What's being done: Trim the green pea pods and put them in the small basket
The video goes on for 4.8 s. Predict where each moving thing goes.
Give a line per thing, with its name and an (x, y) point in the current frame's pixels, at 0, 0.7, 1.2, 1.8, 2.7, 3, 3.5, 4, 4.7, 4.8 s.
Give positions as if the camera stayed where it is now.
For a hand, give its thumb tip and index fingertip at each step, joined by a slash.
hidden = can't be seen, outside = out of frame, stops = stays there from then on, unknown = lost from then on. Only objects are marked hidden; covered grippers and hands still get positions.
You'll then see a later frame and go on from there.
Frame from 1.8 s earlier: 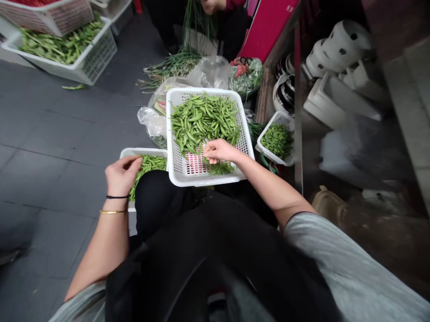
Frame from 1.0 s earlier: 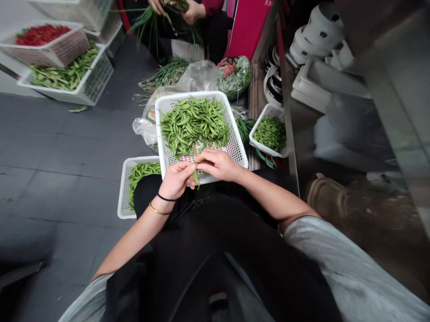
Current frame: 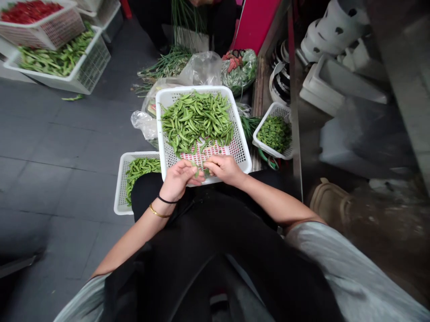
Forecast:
green pea pod: (200, 171) (176, 170) hidden hidden hidden hidden hidden hidden hidden hidden
green pea pod: hidden hidden (197, 167) (198, 182) (184, 185) (178, 175) (169, 158) (175, 163) (166, 168) (170, 168)
left hand: (198, 168)/(192, 167) (183, 154)/(181, 165) (195, 162)/(193, 167) (203, 177)/(202, 181) (191, 176)/(195, 186) (179, 161)/(182, 172) (178, 158)/(184, 154) (191, 162)/(189, 166) (185, 164)/(180, 166) (187, 166)/(182, 166)
right hand: (206, 162)/(209, 170) (206, 151)/(202, 149) (206, 172)/(208, 174) (220, 159)/(222, 168) (193, 173)/(197, 178) (190, 170)/(196, 174) (187, 142)/(192, 138) (195, 177)/(199, 176) (220, 156)/(224, 158) (208, 168)/(209, 161)

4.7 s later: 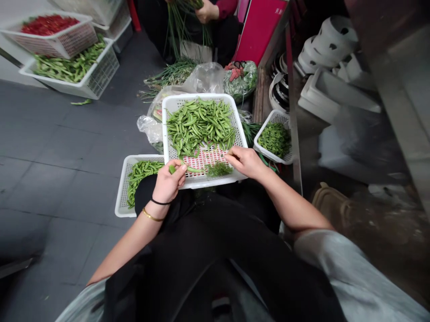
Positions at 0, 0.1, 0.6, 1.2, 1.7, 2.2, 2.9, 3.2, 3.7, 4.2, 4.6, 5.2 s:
green pea pod: (193, 170) (196, 171) (200, 185) (171, 172) hidden hidden hidden hidden hidden hidden hidden hidden
green pea pod: hidden hidden hidden hidden hidden (207, 165) (204, 165) (185, 165) (177, 174) hidden hidden hidden
left hand: (190, 166)/(184, 168) (191, 167)/(186, 168) (205, 193)/(202, 196) (173, 156)/(175, 161) (185, 161)/(186, 165) (208, 161)/(204, 167) (202, 161)/(197, 168) (183, 159)/(189, 165) (186, 164)/(188, 164) (189, 163)/(191, 164) (196, 166)/(197, 167) (196, 167)/(196, 169)
right hand: (222, 159)/(226, 161) (212, 170)/(212, 164) (206, 188)/(209, 192) (212, 167)/(214, 170) (226, 156)/(226, 155) (211, 167)/(211, 164) (209, 169)/(211, 171) (224, 150)/(223, 152) (225, 144)/(228, 148) (204, 148)/(208, 145) (225, 141)/(226, 137) (201, 153)/(200, 141)

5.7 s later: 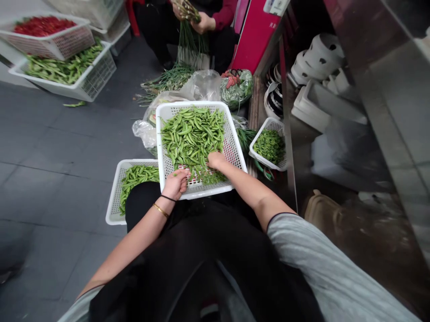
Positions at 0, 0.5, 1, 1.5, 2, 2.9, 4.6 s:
green pea pod: hidden hidden hidden (207, 162) (197, 179) (192, 186) hidden
left hand: (190, 171)/(188, 175) (188, 170)/(187, 174) (185, 168)/(186, 172) (194, 172)/(194, 173) (196, 176)/(191, 179) (194, 185)/(197, 184) (195, 188)/(195, 184)
right hand: (207, 165)/(210, 162) (218, 149)/(219, 143) (218, 148)/(218, 153) (207, 157)/(206, 160) (203, 182)/(202, 184) (227, 159)/(227, 165) (219, 165)/(218, 162)

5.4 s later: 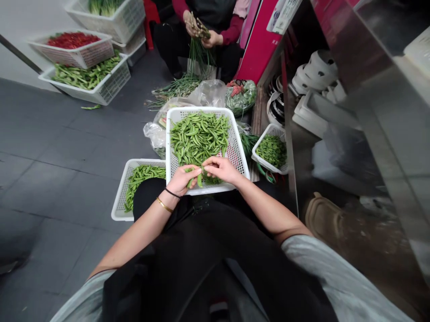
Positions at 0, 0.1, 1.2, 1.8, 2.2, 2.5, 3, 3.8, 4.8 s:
green pea pod: hidden hidden hidden hidden (216, 154) (208, 176) (206, 188) (207, 194) hidden
bunch of green pea pods: (191, 182) (188, 179) (197, 184) (175, 167) (190, 185) (194, 187) (194, 194) (201, 197) (185, 185)
left hand: (202, 168)/(198, 172) (199, 165)/(195, 169) (209, 189)/(208, 185) (179, 159)/(181, 162) (201, 170)/(200, 175) (204, 172)/(201, 174) (208, 180)/(208, 181) (211, 200)/(213, 199) (194, 176)/(193, 174)
right hand: (205, 168)/(205, 169) (204, 173)/(206, 173) (207, 182)/(212, 187) (217, 172)/(221, 168) (212, 157)/(212, 155) (207, 181)/(207, 175) (207, 187)/(210, 190) (212, 190)/(217, 196) (217, 165)/(215, 164)

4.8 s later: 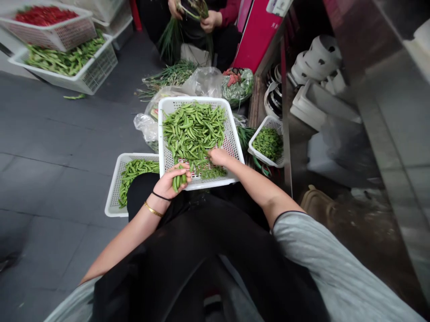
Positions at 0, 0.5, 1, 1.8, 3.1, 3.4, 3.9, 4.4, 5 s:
green pea pod: hidden (204, 167) (195, 175) (194, 191) hidden hidden hidden hidden hidden
green pea pod: hidden hidden hidden hidden (200, 178) (197, 190) (202, 189) hidden hidden
bunch of green pea pods: (179, 181) (184, 179) (186, 176) (192, 180) (187, 186) (188, 194) (196, 190) (169, 172) (190, 182)
left hand: (188, 172)/(187, 169) (197, 171)/(195, 166) (197, 166)/(193, 168) (207, 181)/(205, 180) (199, 170)/(196, 173) (203, 182)/(203, 180) (208, 196)/(206, 190) (172, 159)/(175, 163) (198, 168)/(196, 167)
right hand: (212, 159)/(211, 158) (206, 167)/(208, 169) (198, 181)/(202, 182) (203, 179)/(207, 178) (204, 184)/(206, 186) (220, 173)/(221, 178) (204, 187)/(210, 191) (211, 162)/(211, 157) (204, 156)/(204, 156)

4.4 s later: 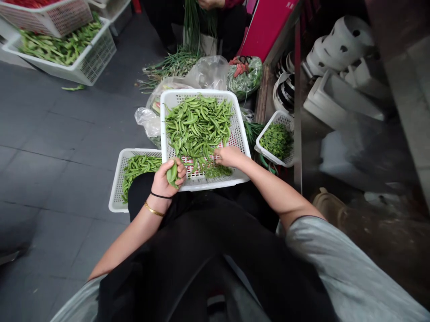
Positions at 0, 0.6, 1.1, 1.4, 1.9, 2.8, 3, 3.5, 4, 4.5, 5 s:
green pea pod: hidden (200, 158) (204, 185) (204, 181) (203, 203) hidden hidden hidden hidden hidden hidden
green pea pod: hidden hidden hidden hidden hidden (199, 149) (201, 174) (202, 177) (204, 184) (210, 188) (173, 173)
bunch of green pea pods: (172, 174) (194, 184) (192, 194) (191, 193) (195, 190) hidden hidden hidden hidden hidden hidden
left hand: (175, 160)/(178, 164) (203, 170)/(201, 167) (207, 183)/(205, 178) (204, 183)/(205, 178) (211, 192)/(210, 173) (148, 162)/(151, 161) (198, 172)/(198, 174) (204, 171)/(203, 168) (205, 180)/(205, 178) (211, 194)/(209, 194) (178, 162)/(179, 165)
right hand: (216, 160)/(216, 155) (209, 155)/(209, 155) (218, 178)/(218, 184) (221, 173)/(219, 165) (213, 182)/(212, 191) (199, 151)/(200, 152) (202, 181)/(205, 180) (206, 185)/(209, 182) (210, 180)/(212, 182) (213, 184)/(214, 186) (222, 171)/(223, 171)

